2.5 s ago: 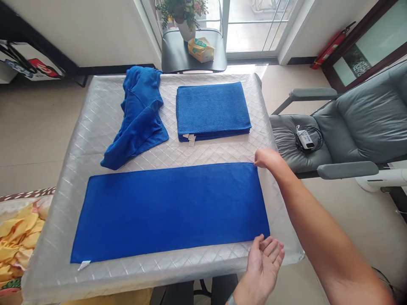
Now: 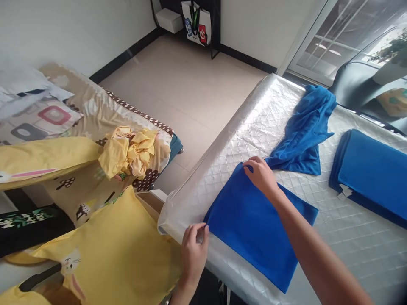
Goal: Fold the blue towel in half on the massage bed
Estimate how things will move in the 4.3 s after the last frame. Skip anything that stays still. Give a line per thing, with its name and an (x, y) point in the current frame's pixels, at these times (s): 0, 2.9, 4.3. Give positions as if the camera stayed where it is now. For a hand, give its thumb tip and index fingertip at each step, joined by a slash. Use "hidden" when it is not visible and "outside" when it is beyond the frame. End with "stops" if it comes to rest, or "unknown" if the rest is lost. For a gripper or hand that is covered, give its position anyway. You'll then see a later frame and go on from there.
blue towel: (258, 227) (290, 287) outside
left hand: (209, 228)/(207, 226) (318, 248)/(312, 241) unknown
right hand: (248, 167)/(243, 166) outside outside

